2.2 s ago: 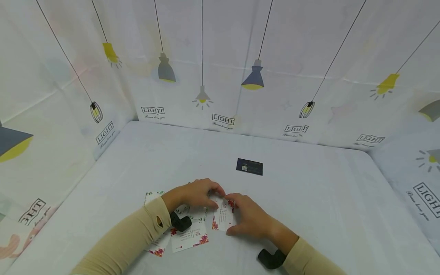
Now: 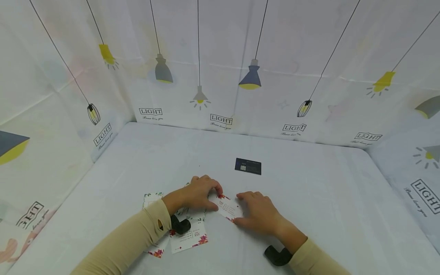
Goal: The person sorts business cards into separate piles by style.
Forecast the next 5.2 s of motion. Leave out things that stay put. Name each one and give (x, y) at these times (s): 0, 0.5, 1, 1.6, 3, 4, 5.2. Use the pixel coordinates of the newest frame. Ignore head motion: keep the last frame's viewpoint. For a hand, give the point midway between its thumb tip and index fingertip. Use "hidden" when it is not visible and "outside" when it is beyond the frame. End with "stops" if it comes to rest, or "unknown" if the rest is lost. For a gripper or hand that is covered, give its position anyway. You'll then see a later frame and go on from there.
white business card with red flowers: (228, 207) (229, 205) (231, 201) (230, 187) (217, 161) stops
left hand: (226, 200) (227, 199) (229, 197) (226, 185) (215, 158) stops
right hand: (240, 206) (241, 204) (243, 201) (244, 187) (232, 161) stops

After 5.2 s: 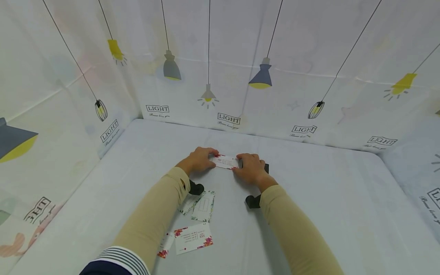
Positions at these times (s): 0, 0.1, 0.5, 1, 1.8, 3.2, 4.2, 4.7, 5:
white business card with red flowers: (194, 238) (194, 238) (194, 238) (194, 238) (194, 238) (198, 232) (202, 230) stops
left hand: (223, 158) (223, 158) (223, 158) (218, 161) (210, 194) (206, 219) (205, 233) (205, 230) (205, 229)
right hand: (240, 162) (240, 162) (241, 161) (242, 165) (225, 199) (214, 219) (214, 223) stops

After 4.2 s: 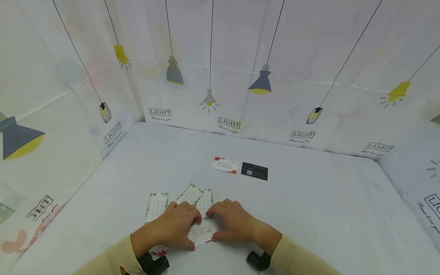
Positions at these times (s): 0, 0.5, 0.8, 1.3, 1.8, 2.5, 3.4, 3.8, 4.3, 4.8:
white business card with red flowers: (201, 232) (202, 232) (202, 232) (206, 235) (206, 234) (208, 226) (214, 194) (218, 181) (222, 173) (225, 166)
left hand: (204, 234) (204, 231) (204, 230) (205, 230) (206, 231) (208, 224) (211, 191) (215, 178) (220, 170) (223, 163)
right hand: (213, 224) (214, 225) (215, 224) (218, 223) (217, 229) (218, 224) (229, 193) (234, 182) (237, 173) (238, 167)

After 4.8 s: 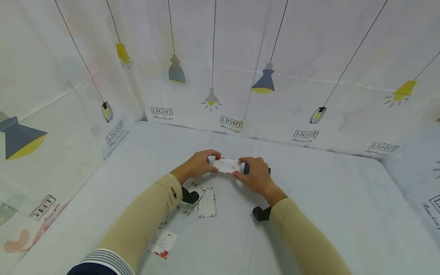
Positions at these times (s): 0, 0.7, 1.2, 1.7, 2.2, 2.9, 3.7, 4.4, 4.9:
left hand: (225, 163) (226, 160) (226, 161) (226, 161) (226, 161) (225, 159) (210, 176) (185, 202) (172, 216)
right hand: (240, 167) (241, 164) (241, 164) (241, 165) (240, 165) (242, 165) (233, 176) (211, 200) (197, 218)

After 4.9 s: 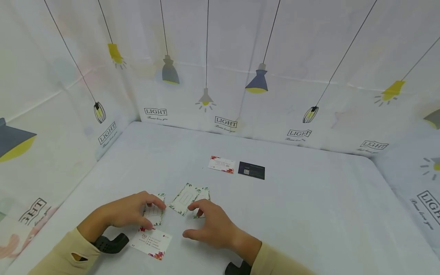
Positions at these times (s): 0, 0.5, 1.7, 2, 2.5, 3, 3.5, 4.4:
white business card with red flowers: (151, 242) (151, 244) (168, 237) (171, 236) (172, 234) (174, 232) (177, 228) (193, 196)
left hand: (167, 217) (164, 227) (176, 220) (178, 220) (177, 229) (177, 228) (179, 224) (192, 194)
right hand: (191, 218) (183, 228) (187, 233) (187, 233) (190, 231) (192, 228) (193, 227) (214, 196)

